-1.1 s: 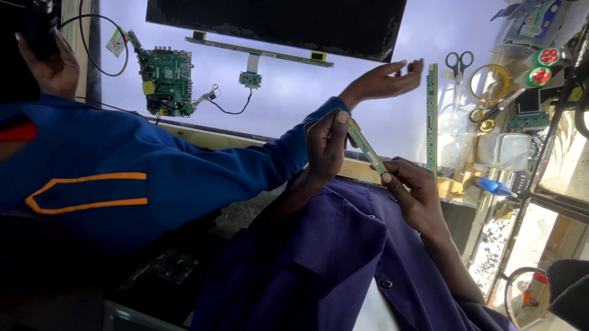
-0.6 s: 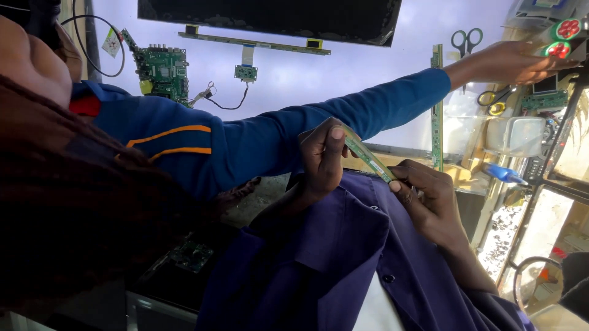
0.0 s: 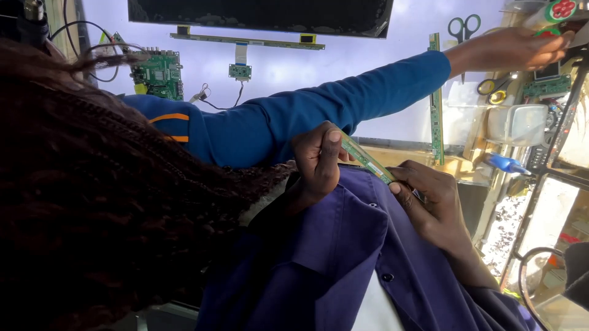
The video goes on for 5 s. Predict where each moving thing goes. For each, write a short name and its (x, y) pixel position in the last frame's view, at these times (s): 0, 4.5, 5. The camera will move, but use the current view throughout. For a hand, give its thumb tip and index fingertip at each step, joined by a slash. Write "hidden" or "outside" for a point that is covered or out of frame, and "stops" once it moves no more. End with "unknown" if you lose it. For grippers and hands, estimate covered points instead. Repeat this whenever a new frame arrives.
long narrow green circuit board strip: (374, 166) outside (292, 242)
left hand: (332, 131)/(343, 160) (147, 330)/(174, 318) (227, 265)/(252, 256)

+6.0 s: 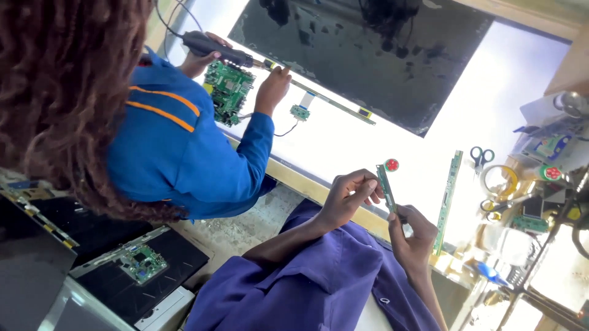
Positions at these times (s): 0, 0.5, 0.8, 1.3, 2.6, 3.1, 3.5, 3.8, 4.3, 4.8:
long narrow green circuit board strip: (389, 198) (410, 199) (410, 206) (407, 212) (418, 228) (409, 222) (414, 219) (414, 218) (435, 218) (419, 215)
left hand: (375, 184)/(381, 191) (411, 195)/(404, 196) (410, 189)/(404, 195) (402, 171)/(396, 188) (415, 198)/(413, 196) (378, 176)/(371, 156) (342, 133)/(313, 119) (340, 138)/(313, 120) (350, 167)/(346, 178) (352, 169)/(345, 178)
right hand: (392, 213)/(390, 214) (414, 213)/(408, 221) (415, 220)/(410, 223) (408, 230)/(403, 231) (417, 223)/(397, 224) (412, 227)/(397, 221) (416, 226)/(402, 219) (415, 225)/(402, 219) (433, 209)/(424, 202) (416, 204)/(414, 199)

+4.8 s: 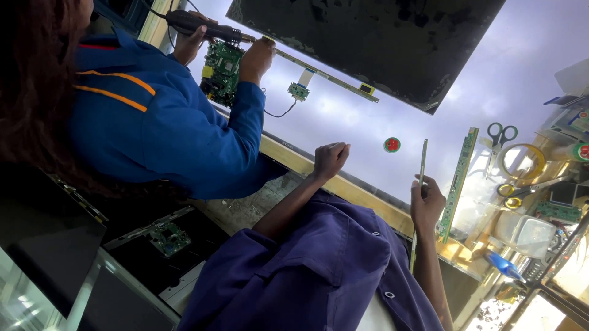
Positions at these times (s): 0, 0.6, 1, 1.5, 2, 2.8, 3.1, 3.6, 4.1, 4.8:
left hand: (349, 146)/(341, 155) (349, 146)/(342, 155) (349, 146)/(342, 155) (348, 146)/(342, 155) (349, 146)/(342, 155) (347, 146)/(340, 155) (347, 146)/(341, 155) (346, 145)/(340, 155) (346, 146)/(339, 155) (267, 118)/(265, 119)

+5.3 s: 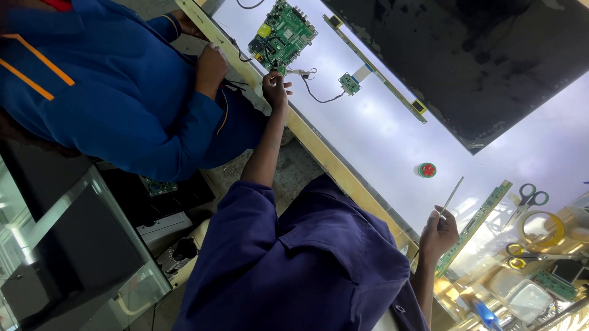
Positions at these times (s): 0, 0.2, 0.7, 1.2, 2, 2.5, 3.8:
left hand: (279, 75)/(276, 72) (280, 75)/(275, 72) (279, 75)/(277, 75) (281, 78)/(278, 76) (287, 81)/(285, 79) stops

